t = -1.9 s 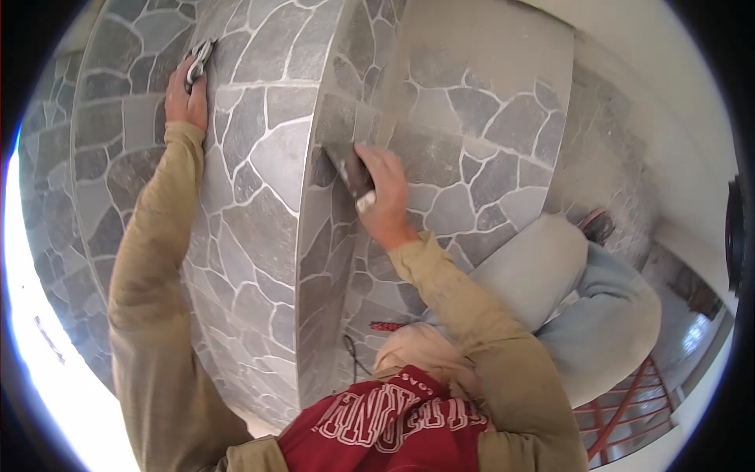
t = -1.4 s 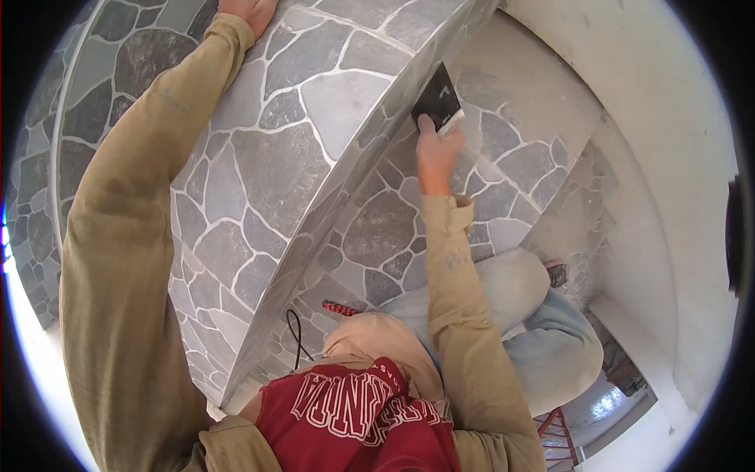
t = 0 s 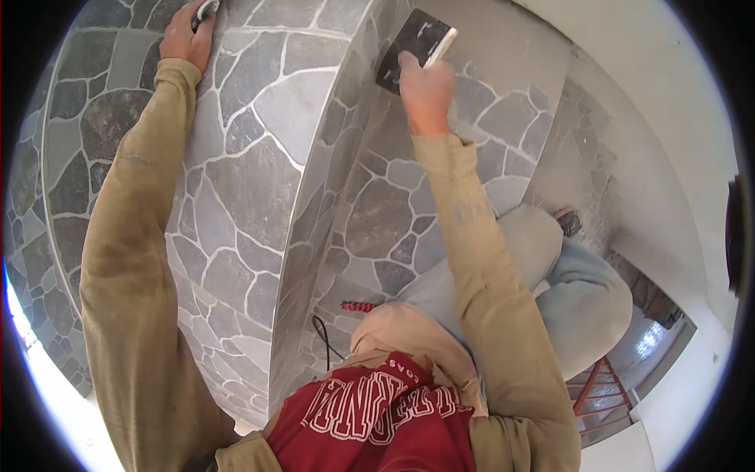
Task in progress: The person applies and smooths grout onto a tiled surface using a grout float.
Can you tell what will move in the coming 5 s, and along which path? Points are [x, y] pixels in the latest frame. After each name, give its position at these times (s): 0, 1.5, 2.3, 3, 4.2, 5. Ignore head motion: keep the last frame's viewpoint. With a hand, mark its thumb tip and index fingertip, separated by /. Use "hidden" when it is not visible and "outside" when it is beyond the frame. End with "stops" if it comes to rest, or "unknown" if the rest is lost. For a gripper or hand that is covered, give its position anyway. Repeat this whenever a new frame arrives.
flat dark grout scraper with pale handle: [415, 52] [412, 54] [444, 62] [396, 123] [366, 113] [373, 114]
right hand: [404, 61]/[404, 74] [398, 67]/[405, 81] [440, 64]/[442, 67] [401, 126]/[410, 124] [383, 128]/[386, 114] [364, 127]/[382, 94]

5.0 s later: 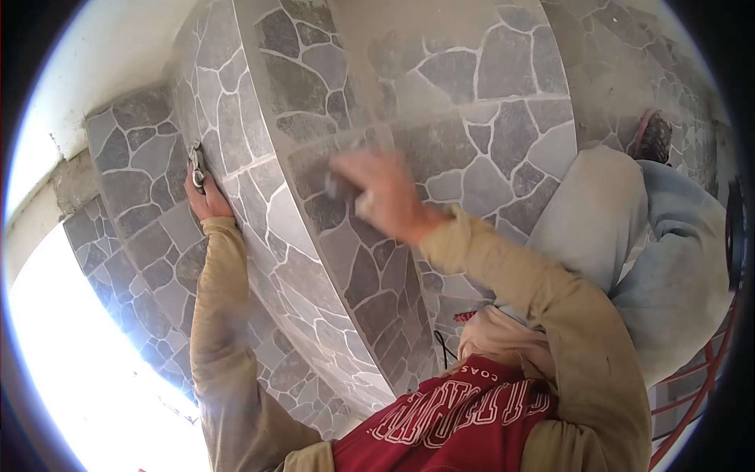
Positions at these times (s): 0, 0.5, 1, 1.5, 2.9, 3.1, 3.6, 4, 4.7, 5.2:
flat dark grout scraper with pale handle: [342, 189] [343, 216] [350, 164] [331, 208] [280, 104] [283, 62] [340, 85] [358, 73] [372, 81] outside
black and white striped rag: [197, 166] [196, 167] [196, 167] [198, 166] [199, 166] [200, 166] [195, 138] [191, 122] [189, 117] [188, 115]
left hand: [205, 174]/[194, 163] [204, 175]/[194, 164] [204, 174]/[194, 165] [204, 174]/[193, 164] [205, 177]/[191, 164] [206, 177]/[192, 165] [205, 138]/[194, 137] [199, 124]/[188, 121] [197, 121]/[187, 116] [195, 118]/[185, 114]
right hand: [347, 200]/[334, 171] [346, 210]/[328, 184] [353, 190]/[340, 150] [336, 211]/[319, 165] [300, 98]/[264, 80] [302, 53]/[282, 34] [345, 97]/[355, 86] [342, 71]/[354, 70] [363, 80]/[375, 78] outside

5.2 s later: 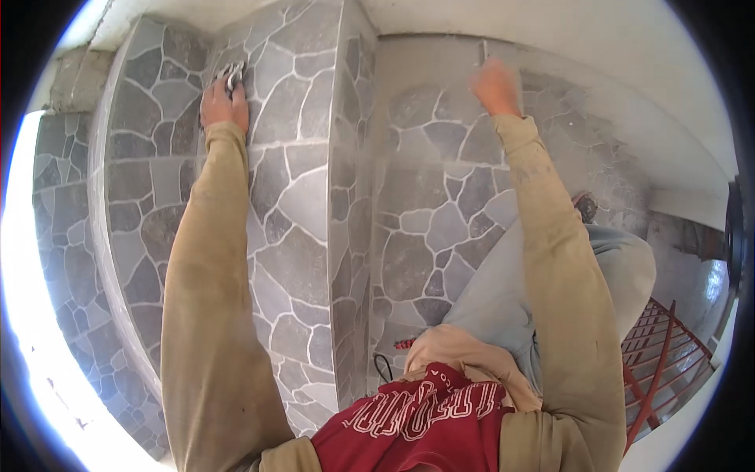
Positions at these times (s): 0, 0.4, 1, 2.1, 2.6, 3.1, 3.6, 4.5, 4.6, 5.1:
flat dark grout scraper with pale handle: [484, 57] [370, 49] [350, 77] [359, 67] [582, 147] [585, 142] [579, 136] [619, 158] [629, 161] [619, 139]
black and white striped rag: [231, 78] [231, 78] [232, 78] [257, 75] [334, 193] [331, 137] [341, 29] [341, 151] [339, 215] [345, 40]
left hand: [237, 84]/[227, 76] [237, 88]/[229, 78] [236, 85]/[228, 72] [266, 91]/[256, 70] [346, 224]/[360, 194] [329, 159]/[309, 109] [348, 40]/[334, 9] [333, 171]/[334, 121] [337, 244]/[327, 195] [343, 52]/[344, 15]
right hand: [466, 77]/[473, 75] [360, 71]/[366, 76] [356, 91]/[354, 70] [379, 88]/[371, 78] [600, 169]/[590, 141] [597, 165]/[595, 160] [590, 158]/[590, 151] [630, 181]/[631, 155] [639, 185]/[640, 159] [622, 167]/[619, 145]

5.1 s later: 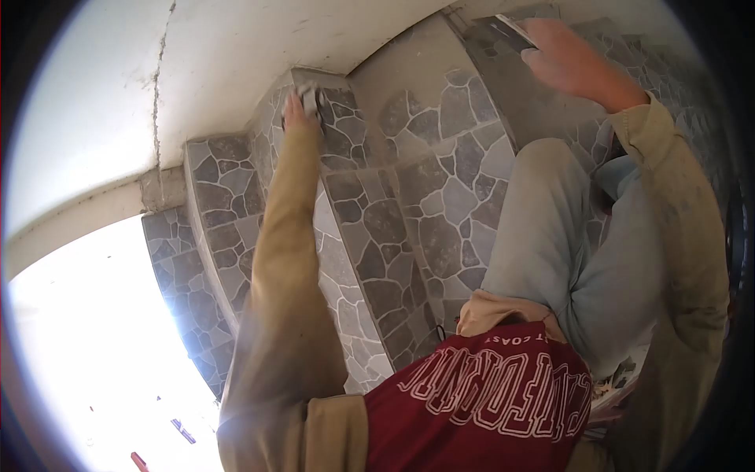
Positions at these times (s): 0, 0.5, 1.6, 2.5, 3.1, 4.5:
flat dark grout scraper with pale handle: [510, 31] [414, 127] [341, 162] [348, 161] [342, 152] [350, 156]
black and white striped rag: [306, 105] [313, 151] [280, 163] stops
left hand: [311, 113]/[294, 92] [323, 161]/[297, 138] [280, 169]/[271, 159] stops
right hand: [533, 53]/[521, 35] [419, 145]/[436, 132] [339, 160]/[351, 168] [343, 155]/[350, 160] [336, 146]/[345, 148] [354, 162]/[359, 147]

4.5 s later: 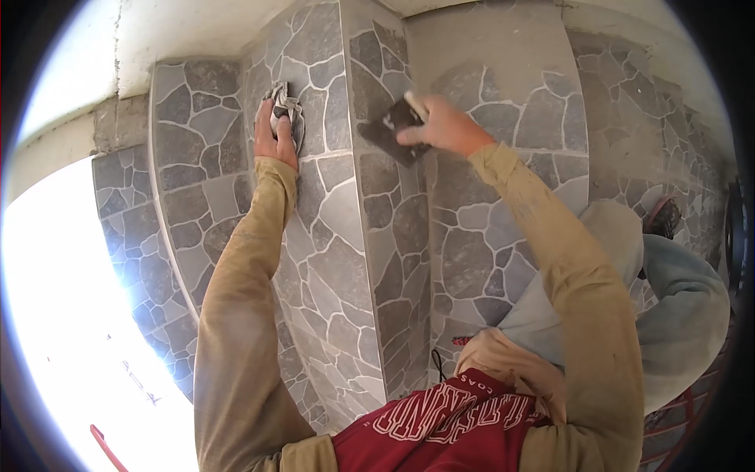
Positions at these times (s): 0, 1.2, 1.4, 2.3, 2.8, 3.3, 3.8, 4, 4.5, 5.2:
flat dark grout scraper with pale handle: [395, 130] [398, 135] [396, 136] [379, 183] [385, 168] [383, 182] [378, 192] [377, 188] [378, 179] [379, 164]
right hand: [401, 141]/[409, 120] [401, 144]/[409, 136] [399, 141]/[408, 134] [399, 200]/[371, 168] [404, 181]/[379, 148] [405, 200]/[381, 163] [391, 206]/[368, 168] [391, 203]/[370, 163] [395, 202]/[371, 164] [398, 182]/[381, 141]

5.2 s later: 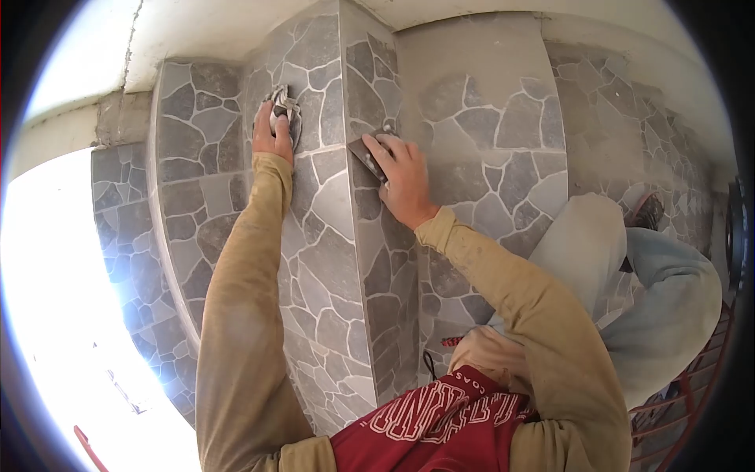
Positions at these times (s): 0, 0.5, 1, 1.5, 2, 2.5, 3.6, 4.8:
flat dark grout scraper with pale handle: [369, 158] [366, 156] [402, 150] [419, 164] [400, 156] [378, 146] [375, 177] [381, 153]
right hand: [387, 176]/[372, 136] [377, 169]/[372, 136] [403, 164]/[401, 161] [408, 146]/[414, 146] [396, 145]/[398, 141] [387, 154]/[384, 139] [385, 184]/[370, 154] [389, 154]/[386, 144]

